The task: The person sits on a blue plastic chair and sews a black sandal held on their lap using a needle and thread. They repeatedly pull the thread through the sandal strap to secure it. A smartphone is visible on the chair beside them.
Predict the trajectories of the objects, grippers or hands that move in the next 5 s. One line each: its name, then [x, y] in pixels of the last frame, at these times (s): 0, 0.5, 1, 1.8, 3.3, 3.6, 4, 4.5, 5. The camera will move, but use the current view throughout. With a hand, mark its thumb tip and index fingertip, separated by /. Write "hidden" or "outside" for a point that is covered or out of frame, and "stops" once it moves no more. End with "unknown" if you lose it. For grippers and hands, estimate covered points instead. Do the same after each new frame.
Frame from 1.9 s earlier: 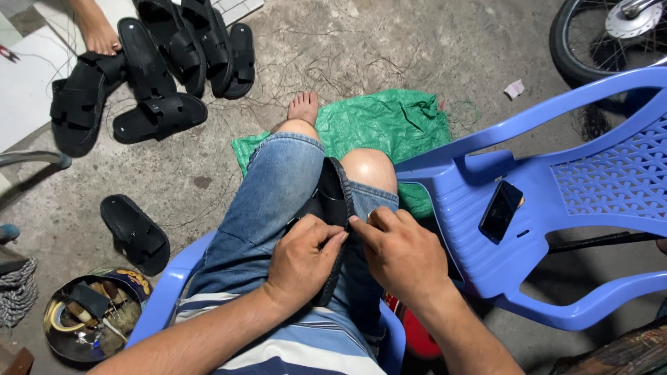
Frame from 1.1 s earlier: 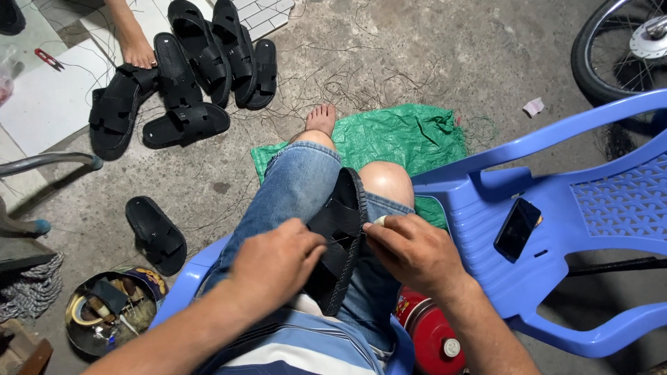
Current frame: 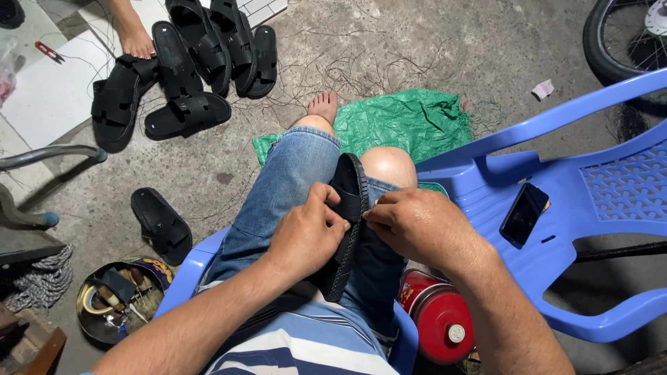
black sandal: [346, 223] [346, 224] [343, 223] [343, 220] [318, 220] stops
sewing awl with brass handle: [367, 215] [386, 227] [407, 242] [602, 257] [456, 219] [540, 224] hidden hidden hidden
black smartphone: [524, 215] [524, 215] [524, 215] [524, 215] [524, 215] [532, 205] stops
black sewing thread: [352, 222] [361, 228] [371, 235] [516, 225] hidden hidden hidden hidden hidden
left hand: [344, 227]/[333, 203] [333, 235]/[368, 207] [353, 224]/[358, 221] [329, 243]/[341, 236] [271, 219]/[292, 217] unknown
right hand: [376, 226]/[374, 225] [395, 244]/[376, 221] [383, 254]/[379, 206] outside/[659, 235] [437, 207]/[439, 200] [518, 213]/[540, 215] [511, 195]/[554, 199] [514, 196]/[555, 202] [509, 205]/[546, 214]

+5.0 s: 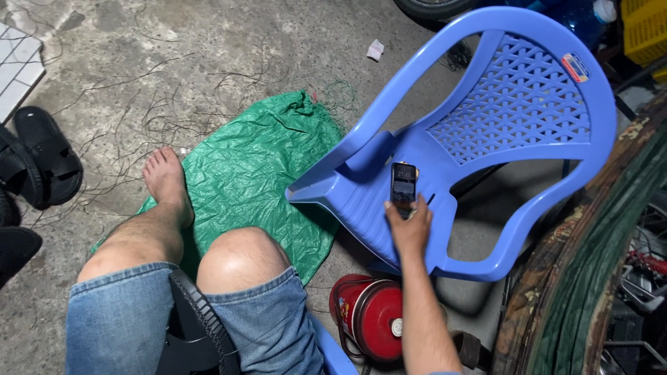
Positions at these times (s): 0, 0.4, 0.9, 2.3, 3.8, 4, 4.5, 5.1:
black sandal: [198, 335] [198, 335] [211, 368] [215, 359] outside [206, 374] [205, 371] outside
sewing awl with brass handle: hidden [328, 289] outside [241, 342] [213, 354] [210, 361] hidden hidden
left hand: [168, 158]/[163, 150] [176, 305]/[167, 286] outside outside/[181, 346] outside outside outside outside/[196, 356]
right hand: [385, 207]/[418, 197] [307, 290]/[306, 268] outside [261, 365]/[219, 360] [233, 373]/[213, 372] [231, 371]/outside [225, 368]/[223, 363] [276, 373]/[220, 362]

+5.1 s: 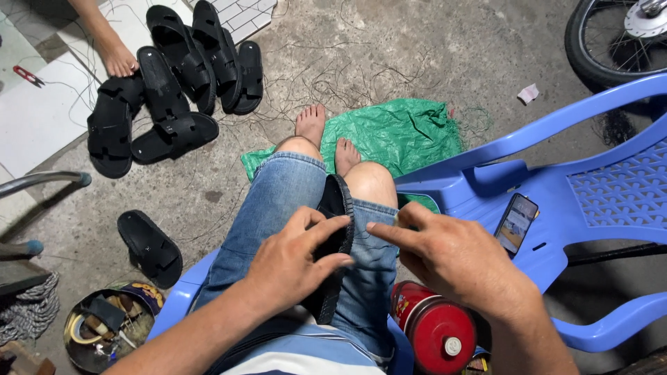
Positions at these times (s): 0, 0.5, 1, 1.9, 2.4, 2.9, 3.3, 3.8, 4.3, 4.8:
sewing awl with brass handle: hidden [383, 252] [560, 233] [387, 247] [400, 258] [385, 242] [304, 241] [372, 227] [374, 226] [367, 235]
black sewing thread: hidden [355, 248] [509, 228] [386, 201] [390, 203] hidden hidden hidden hidden hidden
left hand: [347, 258]/[347, 219] [339, 250]/[343, 243] [335, 263]/[338, 255] [323, 273]/[314, 250] [280, 253]/[299, 249] [270, 202]/[253, 230] [296, 220]/[280, 240] [325, 255]/[326, 201] [344, 252]/[342, 196] [351, 258]/[352, 201]
right hand: [405, 256]/[371, 225] [360, 248]/[365, 253] [595, 195]/[597, 182] [361, 241]/[359, 241] [376, 255]/[376, 256] [369, 249]/[382, 209] [275, 253]/[307, 190] [379, 247]/[360, 227] [379, 249]/[356, 233] [379, 262]/[359, 235]

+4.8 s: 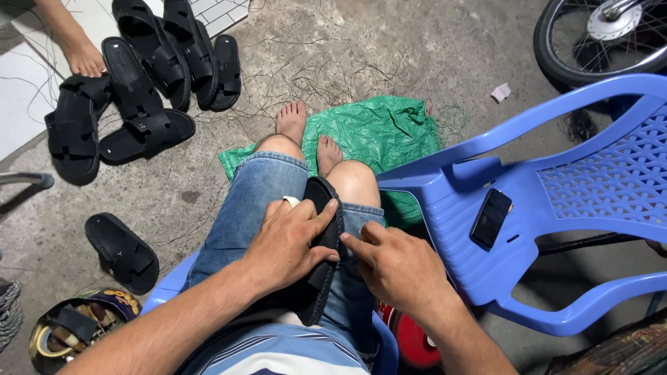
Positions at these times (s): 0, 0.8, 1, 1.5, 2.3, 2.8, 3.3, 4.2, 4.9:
sewing awl with brass handle: [352, 236] [352, 231] [352, 229] [353, 228] [353, 228] [353, 229] [400, 230] [369, 253] [375, 249]
black sewing thread: hidden hidden hidden hidden hidden hidden hidden [342, 260] [300, 254]
left hand: [337, 260]/[337, 203] [333, 260]/[332, 203] [303, 266]/[303, 233] [325, 273]/[331, 272] [327, 256]/[314, 233] [327, 259]/[324, 248] [327, 255]/[342, 225] [327, 270]/[330, 263] [281, 268]/[276, 265]
right hand: [365, 263]/[344, 237] [343, 251]/[346, 238] [351, 248]/[348, 236] [353, 245]/[346, 237] [355, 244]/[356, 239] [355, 250]/[351, 244] [400, 253]/[375, 225] [354, 255]/[354, 254] [356, 246]/[353, 242]

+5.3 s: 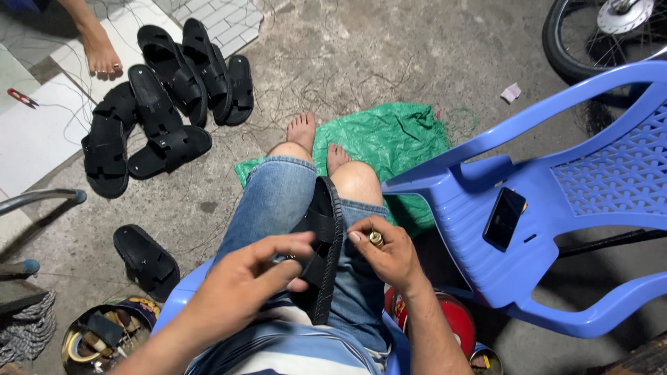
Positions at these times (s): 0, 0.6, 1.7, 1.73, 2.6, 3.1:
sewing awl with brass handle: [374, 237] [375, 244] [358, 225] [358, 225] [346, 218] hidden
black sewing thread: [313, 244] [320, 252] hidden hidden [309, 250] [338, 248]
left hand: [297, 269]/[308, 276] [292, 263]/[307, 256] [336, 218]/[331, 217] [336, 217]/[332, 217] [292, 274]/[296, 267] [330, 260]/[335, 255]
right hand: [353, 235]/[352, 235] [350, 240]/[349, 237] [368, 246]/[346, 231] [367, 247]/[347, 231] [354, 236]/[339, 230] [353, 235]/[351, 233]

